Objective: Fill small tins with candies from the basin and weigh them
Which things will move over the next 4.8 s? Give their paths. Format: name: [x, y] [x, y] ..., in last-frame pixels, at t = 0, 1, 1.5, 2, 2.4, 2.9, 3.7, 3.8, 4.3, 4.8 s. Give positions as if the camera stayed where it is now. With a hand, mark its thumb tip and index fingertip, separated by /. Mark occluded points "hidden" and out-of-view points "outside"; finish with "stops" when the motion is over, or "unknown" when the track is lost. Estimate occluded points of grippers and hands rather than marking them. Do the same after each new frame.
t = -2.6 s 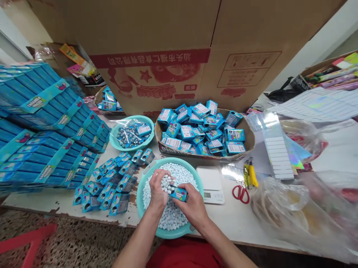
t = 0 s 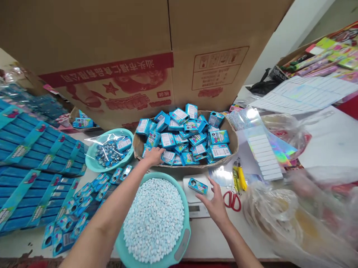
blue candy tin: hidden [174, 237] [164, 223] [156, 219] [155, 216] [156, 217] [153, 220] [151, 220] [171, 217] [167, 219]
left hand: [160, 159]/[165, 151] [162, 197]/[159, 196] [141, 198]/[145, 200] [138, 190]/[140, 199] [139, 188]/[142, 197] [137, 191]/[142, 199] [128, 203]/[135, 191] [115, 211]/[126, 195] [166, 195]/[166, 190] [145, 196]/[146, 203]
right hand: [200, 191]/[208, 179] [170, 246]/[174, 229] [160, 228]/[163, 217] [153, 222]/[155, 212] [153, 221]/[155, 210] [153, 222]/[154, 212] [149, 224]/[153, 212] [148, 228]/[153, 213] [167, 226]/[174, 213] [164, 224]/[169, 216]

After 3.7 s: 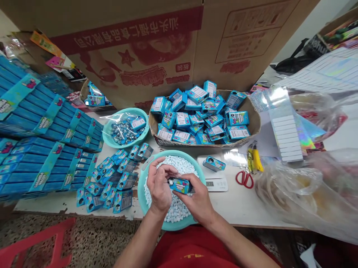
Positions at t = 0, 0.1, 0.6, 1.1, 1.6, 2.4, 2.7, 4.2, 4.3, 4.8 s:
blue candy tin: [180, 185] [179, 185] [195, 185] [190, 187] [175, 189] [179, 187] [200, 192] [251, 196] stops
left hand: [162, 167]/[164, 159] [155, 171]/[159, 160] [183, 170]/[183, 165] [167, 168]/[167, 174] [157, 165]/[157, 168] [165, 160]/[163, 169] [173, 167]/[171, 170] [177, 176]/[177, 179] [177, 175]/[178, 178] [206, 162]/[208, 163]
right hand: [176, 189]/[179, 179] [176, 191]/[180, 180] [192, 191]/[198, 181] [188, 191]/[191, 184] [176, 191]/[176, 183] [179, 192]/[181, 183] [199, 197]/[204, 188] [250, 197]/[257, 194] [250, 198]/[257, 195] [253, 197]/[259, 194]

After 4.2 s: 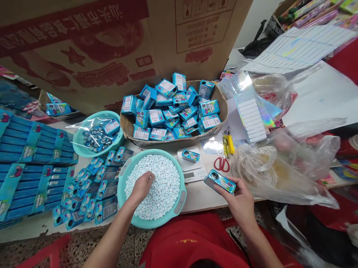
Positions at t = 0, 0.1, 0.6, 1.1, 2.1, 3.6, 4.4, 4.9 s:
blue candy tin: [191, 156] [191, 156] [191, 156] [191, 156] [192, 155] [175, 181] [109, 171] [113, 169]
blue candy tin: [220, 182] [220, 183] [222, 182] [223, 178] [223, 178] [191, 157] stops
left hand: [154, 177]/[154, 180] [154, 176]/[156, 178] [179, 158]/[182, 159] [180, 153]/[184, 152] [187, 158]/[191, 152] [144, 182]/[145, 171] [112, 169]/[107, 165] [114, 171]/[107, 168]
right hand: [217, 184]/[224, 180] [217, 185]/[224, 181] [220, 183]/[227, 179] [221, 179]/[228, 176] [219, 178]/[226, 175] [167, 189]/[172, 178] [204, 163]/[209, 159] [207, 167]/[212, 163]

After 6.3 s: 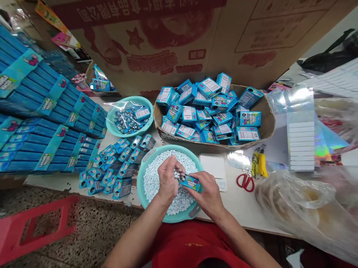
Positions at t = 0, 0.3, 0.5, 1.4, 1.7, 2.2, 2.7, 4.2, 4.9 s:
blue candy tin: [190, 182] [189, 181] [202, 180] [217, 164] stops
blue candy tin: hidden hidden hidden [208, 144] [212, 183] [220, 202] [188, 196] [183, 184] [183, 186]
left hand: [173, 155]/[177, 167] [172, 153]/[175, 166] [170, 159]/[170, 168] [201, 157]/[204, 146] [180, 167]/[179, 158] [180, 174]/[178, 175] [168, 168]/[167, 170] [166, 159]/[172, 167] [176, 165]/[179, 170]
right hand: [186, 185]/[189, 175] [184, 184]/[187, 175] [201, 183]/[205, 173] [234, 171]/[225, 163] [211, 182]/[211, 172] [213, 202]/[215, 191] [185, 199]/[188, 192] [178, 188]/[179, 180] [179, 188]/[180, 180]

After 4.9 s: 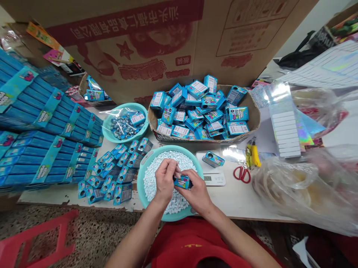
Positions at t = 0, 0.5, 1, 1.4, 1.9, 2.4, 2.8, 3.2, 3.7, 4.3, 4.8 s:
blue candy tin: [181, 182] [192, 190] [199, 184] [181, 185] [181, 184] [179, 184] [181, 187] [208, 198] [239, 191] [251, 189] [255, 187]
left hand: [172, 161]/[176, 166] [178, 161]/[176, 159] [181, 169]/[177, 173] [164, 164]/[165, 166] [165, 160]/[163, 162] [167, 160]/[167, 163] [163, 158]/[160, 160] [174, 168]/[174, 167] [177, 163]/[176, 165] [207, 155]/[205, 156] [211, 153]/[216, 154]
right hand: [178, 184]/[178, 176] [188, 194]/[190, 182] [195, 189]/[198, 179] [180, 188]/[179, 180] [178, 185]/[178, 176] [178, 187]/[178, 177] [178, 194]/[180, 182] [203, 204]/[206, 193] [235, 192]/[238, 185] [248, 191]/[249, 185] [252, 188]/[254, 183]

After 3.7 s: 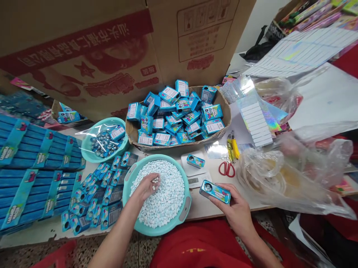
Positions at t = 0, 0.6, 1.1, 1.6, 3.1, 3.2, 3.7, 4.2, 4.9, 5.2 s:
blue candy tin: [215, 192] [227, 188] [231, 184] [228, 184] [231, 185] [232, 185] [230, 183] [224, 185] [224, 188] [223, 188]
left hand: [159, 174]/[159, 175] [185, 160]/[184, 162] [190, 157]/[195, 157] [188, 156]/[194, 156] [186, 158]/[190, 159] [188, 157]/[193, 157] [190, 156]/[198, 156] [185, 157]/[189, 156] [160, 179]/[159, 178] [167, 174]/[165, 175]
right hand: [211, 195]/[215, 186] [224, 190]/[226, 183] [228, 186]/[231, 180] [225, 186]/[228, 180] [227, 187]/[231, 180] [229, 187]/[233, 180] [226, 185]/[230, 179] [221, 185]/[225, 179] [221, 189]/[225, 182] [221, 189]/[225, 182]

